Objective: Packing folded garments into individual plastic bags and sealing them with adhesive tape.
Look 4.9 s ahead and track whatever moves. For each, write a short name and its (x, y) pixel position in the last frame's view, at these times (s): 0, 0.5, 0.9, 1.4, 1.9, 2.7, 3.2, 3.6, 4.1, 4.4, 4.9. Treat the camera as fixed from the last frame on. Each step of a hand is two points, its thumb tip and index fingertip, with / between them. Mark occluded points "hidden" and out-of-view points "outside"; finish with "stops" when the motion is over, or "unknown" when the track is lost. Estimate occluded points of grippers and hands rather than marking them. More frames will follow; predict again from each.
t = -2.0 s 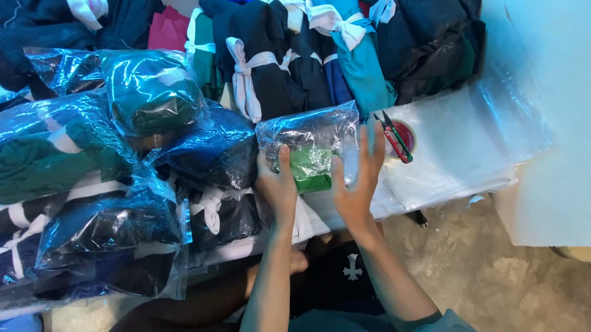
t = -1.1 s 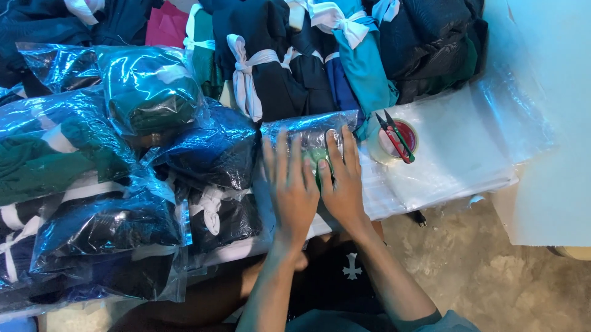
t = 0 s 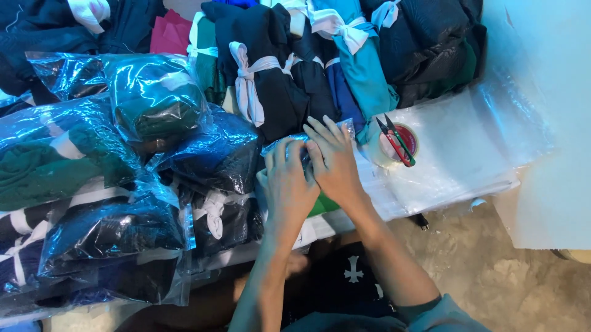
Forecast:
green garment in clear plastic bag: (312, 173) (314, 171) (311, 173) (312, 174) (325, 172) (319, 178) stops
roll of clear tape with red core: (392, 145) (392, 145) (392, 145) (392, 145) (392, 145) (388, 148) (384, 133) (330, 138) (306, 149) (306, 153) (300, 145)
red and green thread snips: (396, 141) (396, 141) (396, 141) (396, 141) (396, 141) (391, 143) (398, 129) (351, 146) (339, 152) (333, 155) (334, 159)
left hand: (314, 157)/(308, 144) (311, 145)/(305, 134) (310, 146)/(309, 139) (309, 149)/(306, 132) (325, 146)/(315, 120) (390, 140)/(375, 151) (343, 133)/(342, 115) (302, 152)/(298, 117) (315, 167)/(284, 127) (325, 174)/(282, 130) (315, 172)/(268, 129)
right hand: (308, 140)/(302, 125) (308, 145)/(309, 123) (306, 144)/(307, 125) (313, 143)/(308, 121) (335, 140)/(318, 126) (374, 163)/(396, 124) (372, 141)/(401, 103) (329, 149)/(345, 103) (329, 162)/(319, 124) (330, 157)/(328, 149) (326, 162)/(316, 158)

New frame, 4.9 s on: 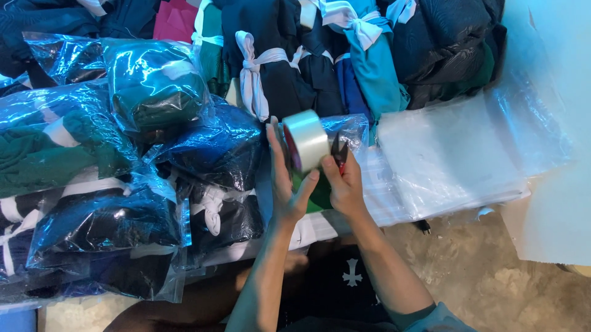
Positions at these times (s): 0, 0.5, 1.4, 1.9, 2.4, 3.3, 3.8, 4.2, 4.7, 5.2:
roll of clear tape with red core: (306, 141) (306, 141) (307, 131) (308, 135) (289, 140) (290, 139) (291, 137) (281, 136) (293, 131) (309, 140)
red and green thread snips: (340, 157) (339, 152) (343, 160) (346, 162) (331, 166) (332, 165) (340, 163) (337, 158) (349, 162) (352, 162)
left hand: (320, 169)/(273, 123) (313, 164)/(314, 141) (312, 157)/(312, 145) (305, 157)/(307, 143) (303, 168)/(303, 155) (303, 161)/(305, 146) (289, 162)/(294, 148) (265, 158)/(254, 140) (273, 159)/(257, 136) (291, 164)/(267, 140)
right hand: (331, 160)/(321, 156) (338, 158)/(322, 158) (330, 158)/(319, 150) (333, 158)/(318, 149) (313, 160)/(307, 157) (311, 157)/(308, 154) (321, 157)/(311, 144) (322, 149)/(315, 131) (334, 152)/(334, 125) (337, 154)/(340, 122)

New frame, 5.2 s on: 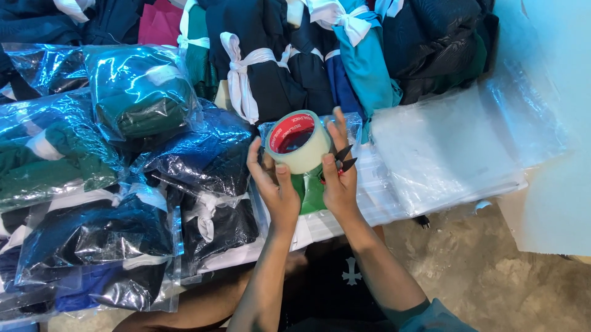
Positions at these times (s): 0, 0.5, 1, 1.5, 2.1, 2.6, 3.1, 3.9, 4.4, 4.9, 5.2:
roll of clear tape with red core: (297, 141) (301, 142) (301, 140) (301, 141) (307, 135) (304, 139) (307, 135) (303, 133) (297, 140) (282, 136) (278, 125)
red and green thread snips: (342, 162) (340, 161) (332, 161) (333, 161) (336, 159) (334, 160) (338, 157) (338, 158) (346, 167) (324, 163) (300, 160)
left hand: (281, 166)/(257, 141) (268, 158)/(272, 155) (274, 157)/(271, 149) (268, 154)/(273, 151) (267, 162)/(275, 157) (273, 153)/(277, 151) (280, 161)/(289, 164) (291, 157)/(277, 166) (269, 151)/(266, 163) (253, 151)/(259, 152) (256, 145)/(261, 147)
right hand: (326, 154)/(329, 121) (326, 155)/(326, 121) (298, 161)/(328, 115) (298, 160)/(327, 117) (304, 156)/(336, 114) (302, 157)/(332, 116) (309, 155)/(340, 114) (325, 151)/(334, 111) (345, 157)/(336, 130) (304, 159)/(310, 152) (297, 163)/(297, 148)

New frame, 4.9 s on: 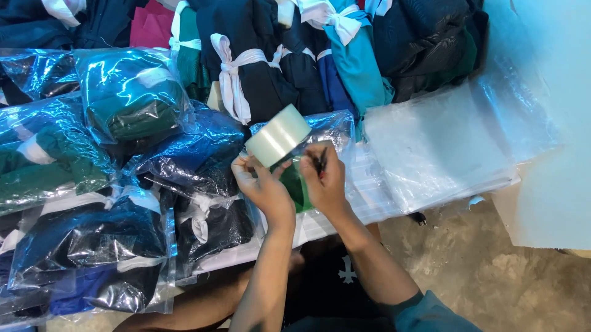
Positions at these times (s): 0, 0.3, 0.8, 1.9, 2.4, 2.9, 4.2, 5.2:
roll of clear tape with red core: (278, 136) (274, 126) (287, 110) (282, 103) (284, 103) (301, 108) (304, 104) (291, 93)
red and green thread snips: (320, 163) (296, 161) (296, 164) (292, 154) (288, 150) (294, 143) (294, 140) (296, 124)
left hand: (249, 153)/(255, 153) (252, 146)/(257, 149) (256, 140)/(268, 147) (247, 139)/(252, 136) (247, 137)/(253, 135) (263, 141)/(269, 140) (267, 142)/(277, 140) (271, 135)/(261, 126)
right hand: (300, 159)/(306, 152) (293, 163)/(292, 148) (289, 167)/(291, 136) (293, 153)/(284, 151) (290, 149)/(286, 161) (295, 138)/(294, 161) (298, 137)/(292, 150) (287, 129)/(297, 112)

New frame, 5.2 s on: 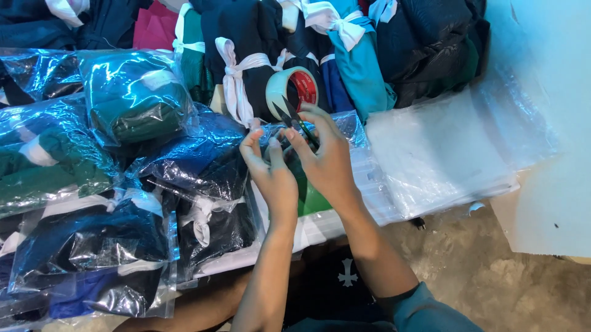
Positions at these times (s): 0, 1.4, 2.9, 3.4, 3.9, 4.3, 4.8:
roll of clear tape with red core: (292, 93) (304, 122) (386, 138) (384, 145) stops
red and green thread snips: (296, 124) (323, 122) (376, 145) (378, 138) (379, 152) (380, 156) (371, 155)
left hand: (271, 134)/(262, 126) (297, 147)/(268, 143) (372, 146)/(372, 113) (362, 154)/(377, 120) (367, 150)/(367, 123) (330, 149)/(322, 124) (295, 163)/(299, 145)
right hand: (288, 129)/(297, 112) (327, 129)/(324, 112) (371, 157)/(381, 132) (364, 166)/(385, 129) (374, 162)/(383, 142) (371, 141)/(364, 117) (303, 147)/(301, 128)

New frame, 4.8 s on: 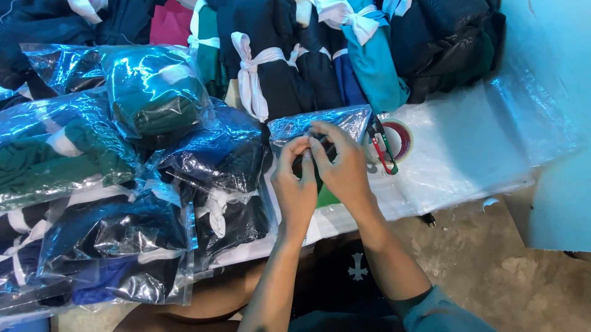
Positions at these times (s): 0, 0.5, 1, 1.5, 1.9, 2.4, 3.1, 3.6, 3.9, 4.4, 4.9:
left hand: (305, 155)/(309, 137) (300, 156)/(281, 138) (306, 153)/(271, 149) (305, 149)/(275, 140) (308, 151)/(265, 134) (303, 147)/(293, 137) (303, 155)/(299, 137) stops
right hand: (313, 139)/(311, 120) (327, 130)/(323, 134) (331, 139)/(324, 134) (320, 147)/(321, 145) (321, 151)/(317, 149) (321, 146)/(317, 131) (324, 160)/(320, 151) (320, 165)/(315, 155) (319, 162)/(317, 149) (323, 162)/(323, 141) (325, 158)/(324, 145)

